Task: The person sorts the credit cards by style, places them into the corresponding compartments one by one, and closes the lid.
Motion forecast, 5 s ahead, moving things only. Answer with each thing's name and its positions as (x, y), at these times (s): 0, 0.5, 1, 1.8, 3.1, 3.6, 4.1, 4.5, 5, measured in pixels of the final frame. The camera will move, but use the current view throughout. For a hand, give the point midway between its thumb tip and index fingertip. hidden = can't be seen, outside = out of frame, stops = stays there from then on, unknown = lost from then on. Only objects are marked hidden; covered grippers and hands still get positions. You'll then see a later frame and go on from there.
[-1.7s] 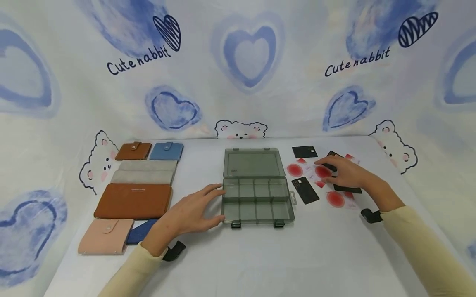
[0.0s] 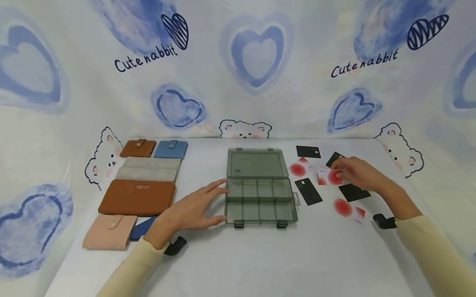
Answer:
red and white credit card: (330, 177) (307, 175) (266, 184) (243, 191) stops
right hand: (336, 176) (315, 172) (272, 181) (247, 189) (293, 151) (313, 147) (316, 153) (318, 154) (320, 146)

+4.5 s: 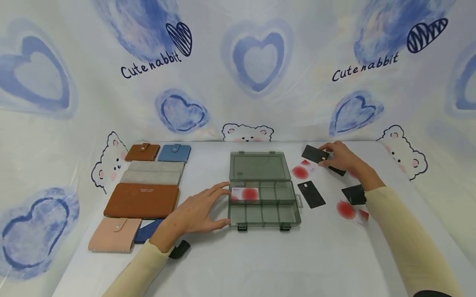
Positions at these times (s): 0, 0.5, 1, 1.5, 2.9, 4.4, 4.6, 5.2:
black credit card: (315, 154) (315, 150) (279, 184) (252, 214) (244, 215) stops
red and white credit card: (303, 171) (303, 171) (303, 171) (303, 171) (303, 171) (304, 169) (306, 169) (265, 183)
right hand: (320, 157) (322, 149) (287, 183) (257, 213) (303, 166) (309, 170) (311, 166) (274, 179)

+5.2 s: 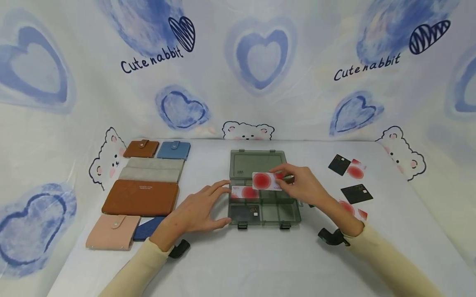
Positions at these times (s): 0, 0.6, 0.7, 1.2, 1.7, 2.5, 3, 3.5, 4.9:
red and white credit card: (267, 181) (245, 192) stops
black credit card: (340, 164) (340, 164) (340, 164) (340, 164) (340, 164) (335, 160) (333, 160) (326, 156) (250, 214)
right hand: (275, 178) (252, 191) (252, 192) (264, 184) (324, 159) (337, 161) (338, 162) (335, 155) (256, 215)

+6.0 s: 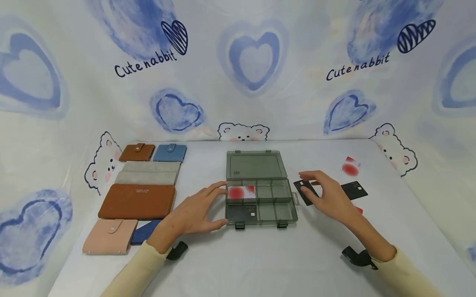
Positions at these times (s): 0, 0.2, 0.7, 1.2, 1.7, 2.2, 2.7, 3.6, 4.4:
black credit card: (306, 191) (306, 191) (309, 188) (312, 183) (312, 183) (310, 179) (273, 191) (244, 213) (240, 212)
right hand: (301, 184) (308, 187) (314, 191) (319, 188) (318, 186) (317, 178) (279, 190) (251, 214) (258, 211)

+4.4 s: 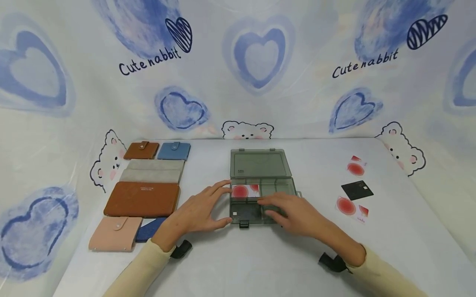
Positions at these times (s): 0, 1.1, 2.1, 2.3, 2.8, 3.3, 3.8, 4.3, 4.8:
black credit card: (357, 190) (356, 190) (364, 192) (365, 191) (344, 182) (299, 187) (260, 209) (246, 212) (245, 212)
right hand: (262, 210) (358, 190) (369, 196) (370, 193) (353, 183) (306, 186) (263, 206) (251, 214) (251, 216)

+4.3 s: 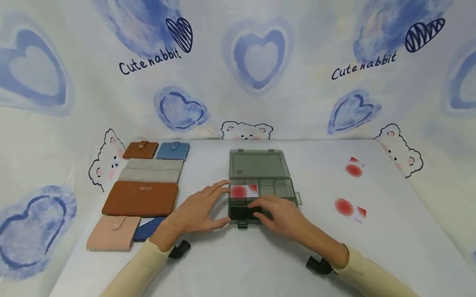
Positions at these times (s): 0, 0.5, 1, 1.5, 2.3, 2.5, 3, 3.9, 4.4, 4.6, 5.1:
red and white credit card: (355, 167) (355, 167) (355, 167) (355, 167) (361, 171) (363, 172) (359, 172) (266, 188) (251, 191) (247, 192) (245, 191)
right hand: (250, 214) (250, 216) (274, 199) (339, 166) (368, 173) (369, 176) (368, 170) (271, 184) (255, 188) (253, 191) (250, 191)

